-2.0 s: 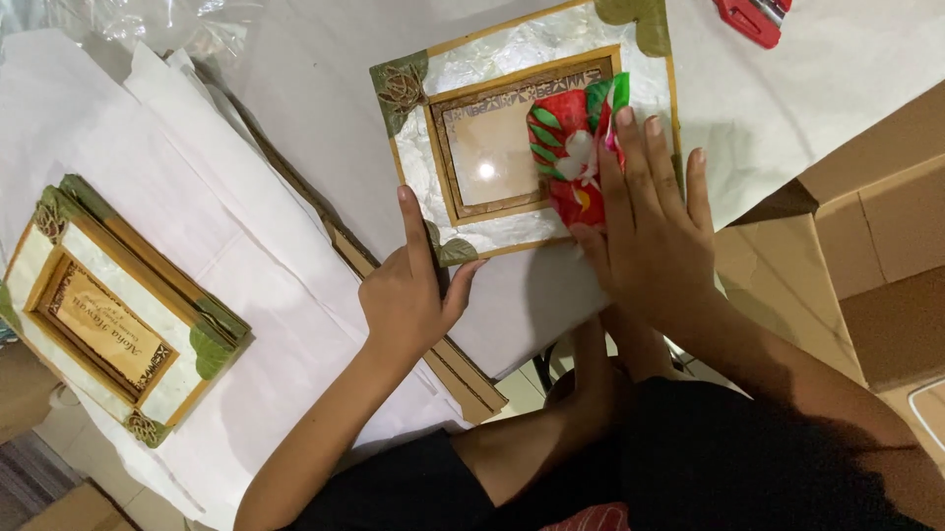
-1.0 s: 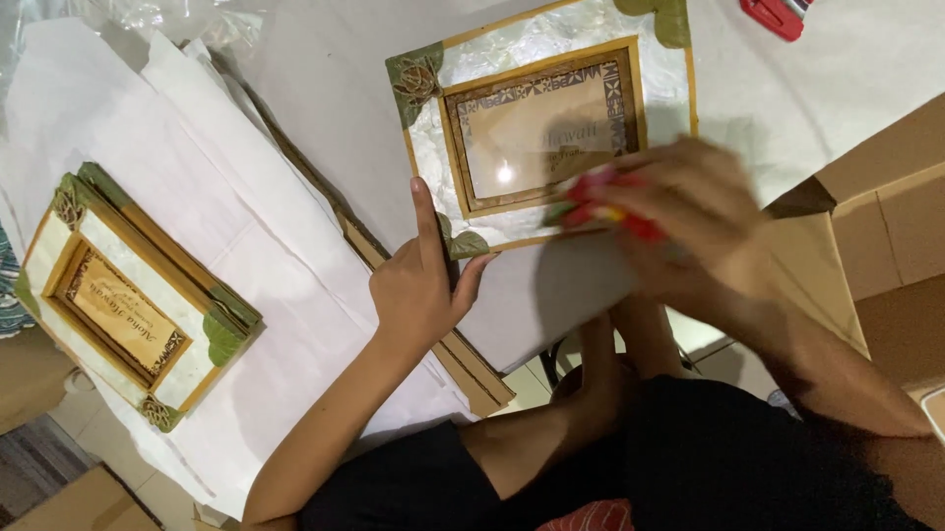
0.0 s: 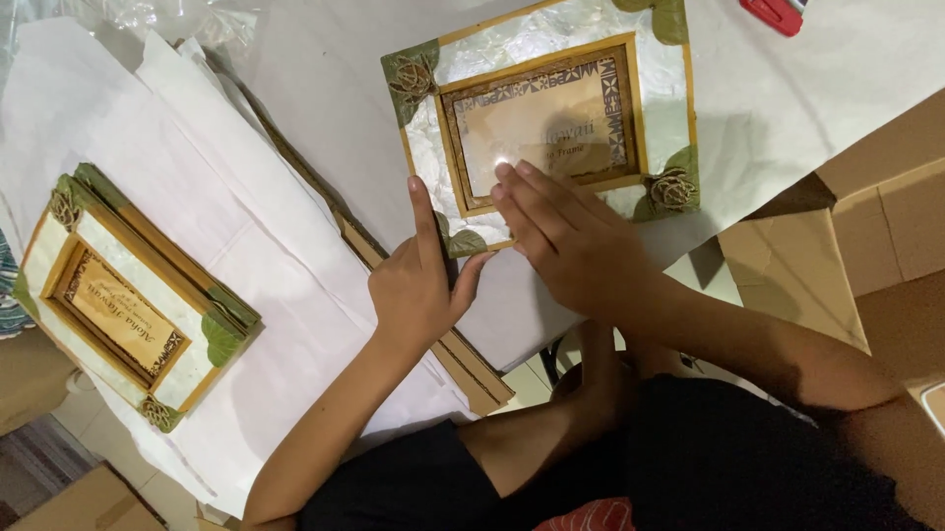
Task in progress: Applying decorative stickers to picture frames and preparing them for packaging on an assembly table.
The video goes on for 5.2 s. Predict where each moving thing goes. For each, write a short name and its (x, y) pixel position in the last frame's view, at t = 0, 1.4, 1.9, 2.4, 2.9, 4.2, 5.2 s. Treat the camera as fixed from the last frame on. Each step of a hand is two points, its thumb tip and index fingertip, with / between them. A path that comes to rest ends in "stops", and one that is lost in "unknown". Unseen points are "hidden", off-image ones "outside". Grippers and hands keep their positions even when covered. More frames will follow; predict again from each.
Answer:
red floral cloth: hidden (536, 191) (494, 200) (587, 196) (538, 227) (501, 233) (471, 239)
left hand: (488, 248)/(416, 189) (490, 249)/(419, 192) (489, 253)/(413, 186) (493, 248)/(419, 192) (495, 249)/(420, 191) (495, 260)/(417, 200) (439, 249)/(452, 242)
right hand: (516, 227)/(497, 193) (532, 216)/(522, 192) (487, 226)/(469, 206) (636, 214)/(596, 193) (545, 240)/(525, 198) (655, 58)/(626, 17) (616, 127)/(590, 22)

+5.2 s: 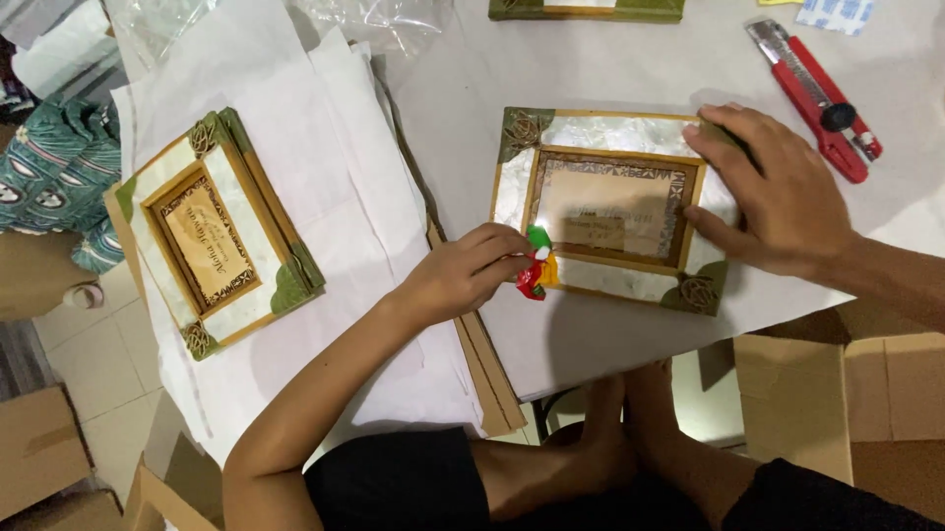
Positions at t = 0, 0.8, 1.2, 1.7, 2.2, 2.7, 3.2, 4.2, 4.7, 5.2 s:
red floral cloth: (537, 264) (525, 204) (528, 198) (523, 198) (523, 195) (522, 194) (516, 203) (490, 194) (512, 171) (525, 126)
left hand: (512, 262)/(528, 260) (509, 210)/(512, 192) (506, 206)/(515, 194) (500, 208)/(512, 189) (497, 200)/(510, 184) (512, 210)/(515, 181) (672, 526)/(665, 518) (583, 328)/(558, 284) stops
right hand: (688, 211)/(693, 130) (680, 244)/(686, 135) (685, 238)/(689, 140) (682, 234)/(680, 134) (684, 227)/(681, 134) (685, 219)/(687, 123) (681, 222)/(679, 130) (510, 249)/(490, 212) (541, 248)/(512, 203) (542, 186)/(517, 151)

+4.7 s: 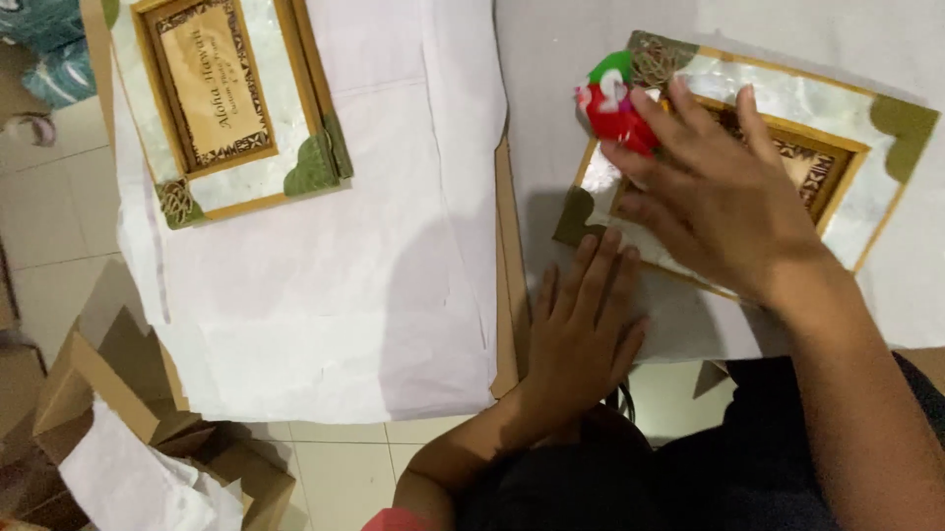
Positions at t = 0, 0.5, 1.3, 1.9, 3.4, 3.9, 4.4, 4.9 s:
red floral cloth: (617, 106) (660, 49) (655, 49) (617, 71) (575, 160) (624, 68) (818, 106) (612, 162)
right hand: (627, 210)/(606, 146) (655, 133)/(652, 76) (656, 135)/(659, 75) (627, 172)/(623, 100) (610, 248)/(581, 178) (627, 159)/(638, 76) (836, 64)/(881, 39) (612, 180)/(599, 150)

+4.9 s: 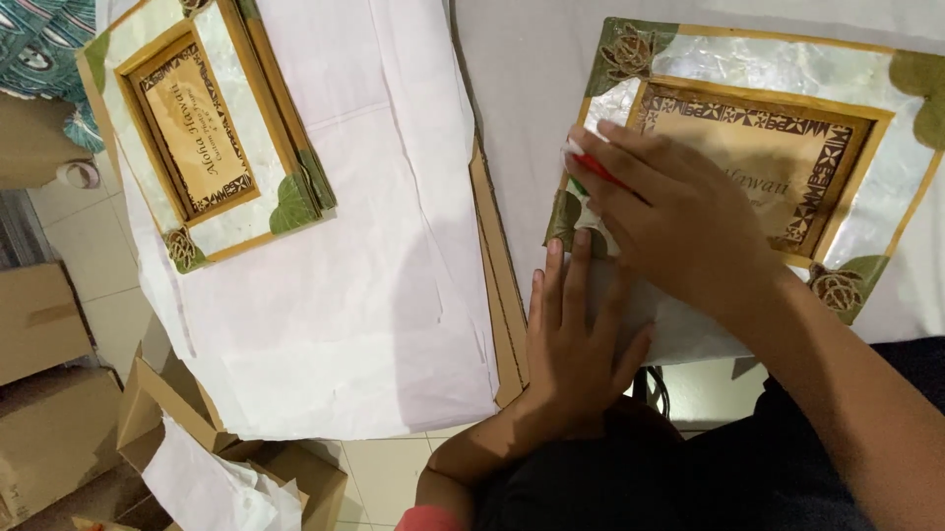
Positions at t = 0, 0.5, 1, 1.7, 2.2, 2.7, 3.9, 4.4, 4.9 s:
red floral cloth: (591, 167) (622, 94) (570, 169) (670, 45) (588, 174) (607, 187) (705, 38) (654, 52) (726, 69)
right hand: (589, 188)/(571, 159) (626, 133)/(611, 82) (585, 271)/(551, 207) (640, 115)/(640, 30) (596, 210)/(570, 172) (608, 203)/(589, 172) (753, 48)/(710, 10) (629, 136)/(589, 89) (746, 104)/(700, 77)

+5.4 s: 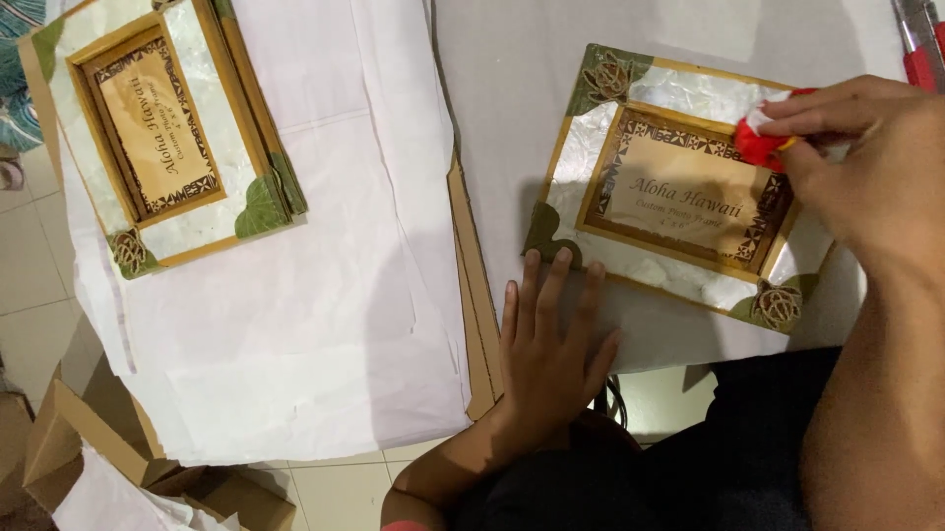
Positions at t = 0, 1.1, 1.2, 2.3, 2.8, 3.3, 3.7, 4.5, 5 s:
red floral cloth: (768, 133) (581, 226) (591, 231) (636, 255) (677, 217) (715, 206) (759, 186) (649, 148) (729, 126)
pearly picture frame with green corners: (700, 187) (700, 187) (700, 187) (700, 187) (674, 146) (648, 134) stops
left hand: (617, 328)/(598, 270) (609, 328)/(594, 284) (611, 327)/(593, 290) (615, 323)/(601, 273) (616, 322)/(594, 265) (617, 324)/(591, 268) stops
right hand: (792, 131)/(768, 116) (594, 268)/(567, 266) (608, 260)/(576, 266) (648, 270)/(636, 284) (671, 255)/(654, 256) (753, 237)/(716, 234) (777, 201)/(765, 185) (649, 182)/(622, 166) (753, 161)/(721, 139)

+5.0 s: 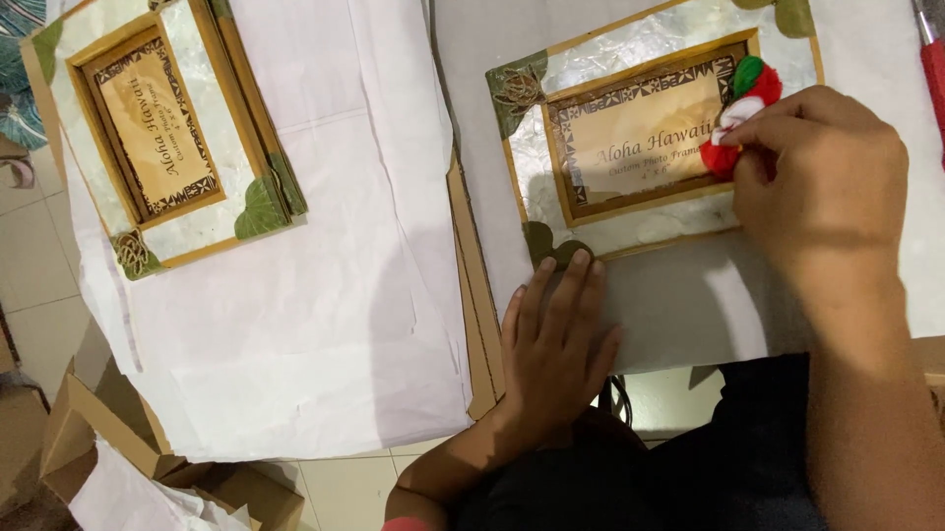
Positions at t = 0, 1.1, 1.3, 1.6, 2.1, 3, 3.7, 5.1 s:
red floral cloth: (738, 118) (713, 104) (745, 95) (641, 115) (630, 100) (705, 95) (703, 113) (575, 227)
right hand: (763, 154)/(731, 131) (708, 149)/(679, 131) (745, 144)/(716, 118) (670, 160)/(641, 179) (579, 188)/(578, 121) (659, 147)/(684, 114) (727, 137)/(731, 122) (638, 207)/(592, 176)

